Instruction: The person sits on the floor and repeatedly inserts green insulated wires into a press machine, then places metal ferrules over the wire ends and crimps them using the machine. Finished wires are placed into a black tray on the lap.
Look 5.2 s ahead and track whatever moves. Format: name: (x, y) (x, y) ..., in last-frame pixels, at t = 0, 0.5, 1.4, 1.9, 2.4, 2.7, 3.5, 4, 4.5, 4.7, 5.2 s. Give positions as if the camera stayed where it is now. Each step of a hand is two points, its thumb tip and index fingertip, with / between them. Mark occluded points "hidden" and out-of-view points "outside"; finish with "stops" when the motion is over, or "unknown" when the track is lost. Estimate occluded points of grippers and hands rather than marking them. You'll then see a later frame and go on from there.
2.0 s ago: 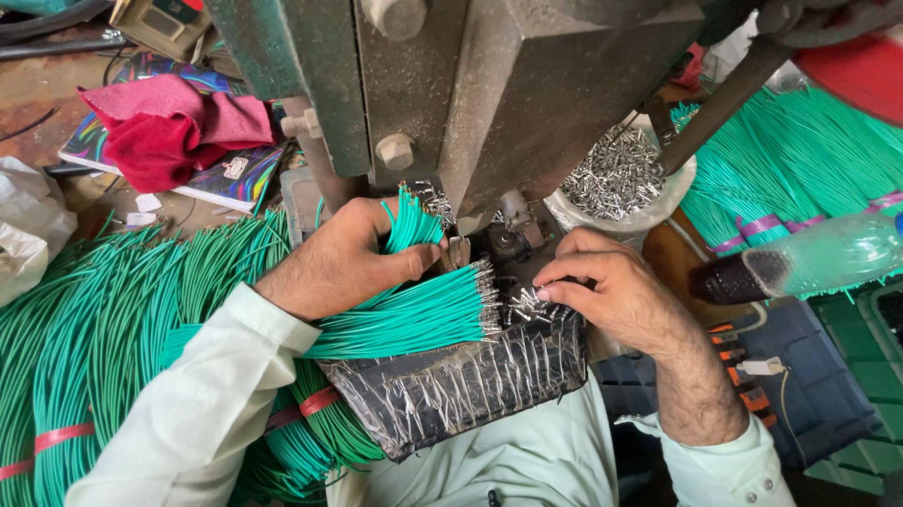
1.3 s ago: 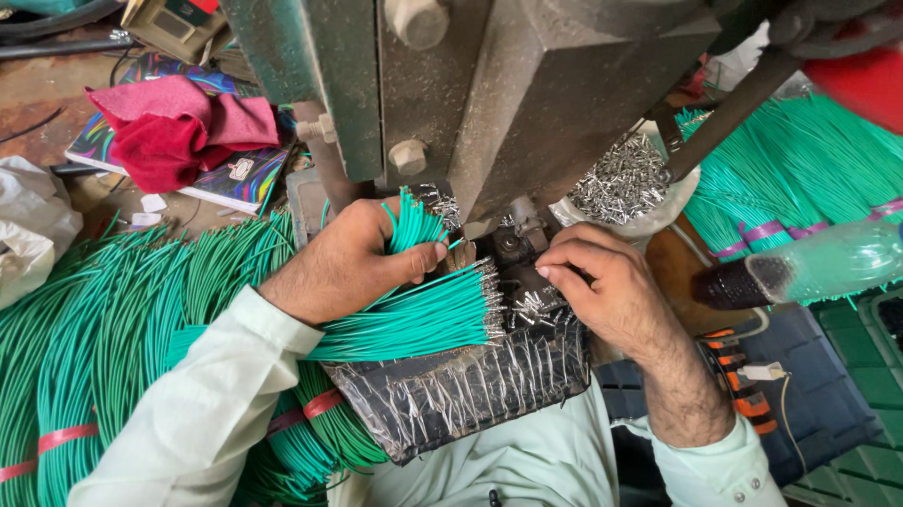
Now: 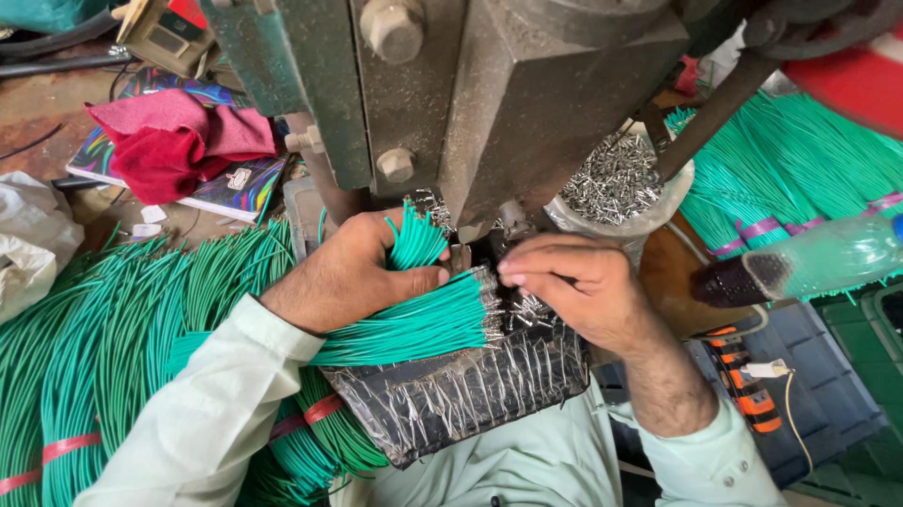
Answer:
left hand: (445, 278)/(439, 264) (444, 262)/(435, 265) (443, 281)/(440, 262) (442, 259)/(440, 255) (442, 257)/(431, 264) (439, 258)/(435, 260) (435, 261)/(433, 259) (437, 269)/(437, 262) (442, 270)/(442, 258) (436, 265)/(441, 260) (438, 258)/(426, 274)
right hand: (518, 282)/(507, 268) (537, 254)/(534, 248) (516, 277)/(505, 268) (532, 260)/(524, 253) (487, 246)/(488, 246) (501, 275)/(493, 262) (492, 247)/(492, 248) (494, 270)/(486, 260) (534, 291)/(533, 282) (510, 257)/(501, 248) (486, 250)/(489, 248)

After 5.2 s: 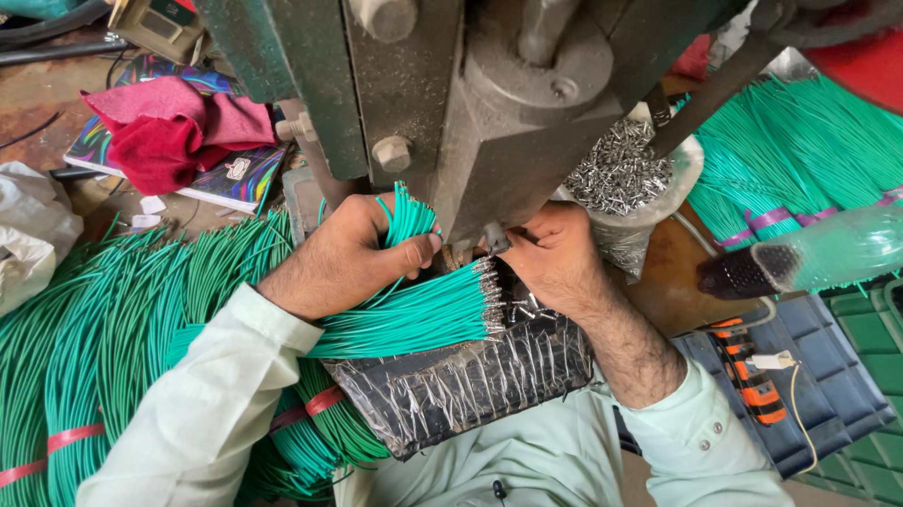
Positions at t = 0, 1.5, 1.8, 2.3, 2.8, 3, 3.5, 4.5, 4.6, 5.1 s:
single green wire: hidden (443, 232) (455, 239) (460, 251) hidden hidden hidden hidden hidden hidden
left hand: (435, 247)/(423, 263) (440, 252)/(434, 248) (434, 248)/(426, 260) (438, 252)/(430, 253) (439, 252)/(435, 251) (431, 254)/(436, 248) (432, 251)/(437, 244) (441, 247)/(433, 253) stops
right hand: (485, 239)/(487, 237) (508, 232)/(502, 224) (484, 239)/(488, 238) (498, 258)/(491, 252) (525, 258)/(519, 249) (497, 242)/(493, 235) (485, 241)/(490, 235) (501, 236)/(498, 226) (493, 236)/(493, 230) (483, 242)/(480, 235)

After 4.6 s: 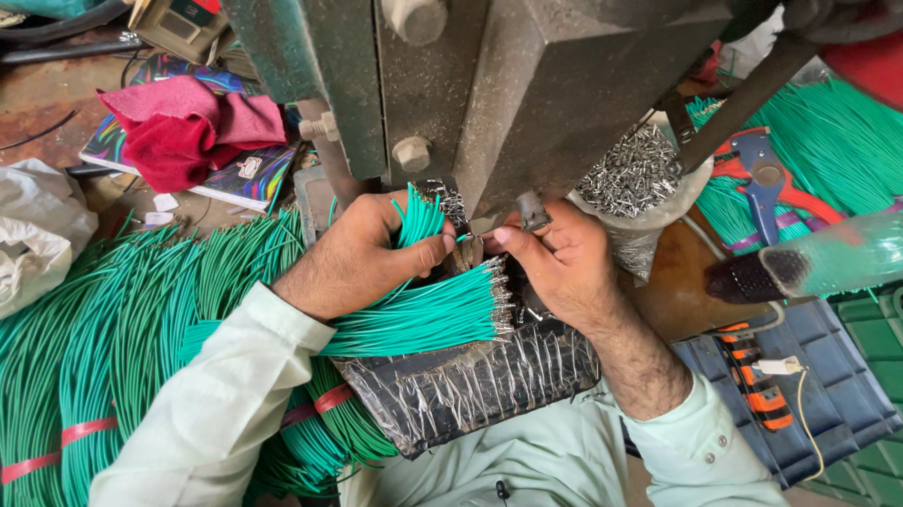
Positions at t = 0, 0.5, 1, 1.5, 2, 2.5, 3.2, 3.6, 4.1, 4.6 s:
single green wire: hidden hidden hidden (462, 239) (469, 256) hidden hidden hidden hidden hidden
single green wire: hidden hidden hidden hidden hidden (452, 235) (465, 239) (468, 254) hidden hidden
right hand: (502, 236)/(502, 230) (492, 242)/(489, 235) (529, 291)/(524, 280) (495, 239)/(499, 240) (506, 260)/(498, 246) (552, 259)/(542, 247) (492, 237)/(493, 234) (507, 259)/(499, 249) (537, 269)/(533, 256) (491, 237)/(497, 240)

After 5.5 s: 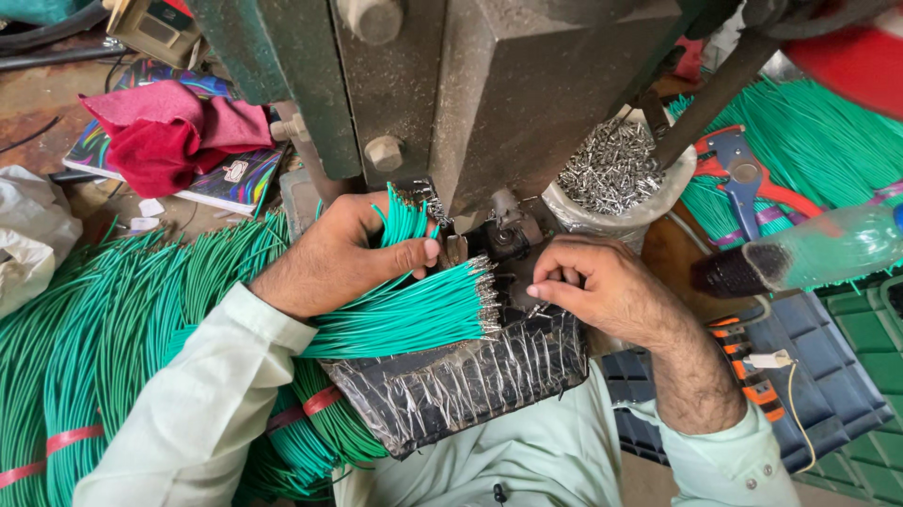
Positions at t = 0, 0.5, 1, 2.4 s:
right hand: (538, 291)/(545, 286) (486, 238)/(486, 235) (477, 242)/(475, 237) (474, 241)/(479, 243)

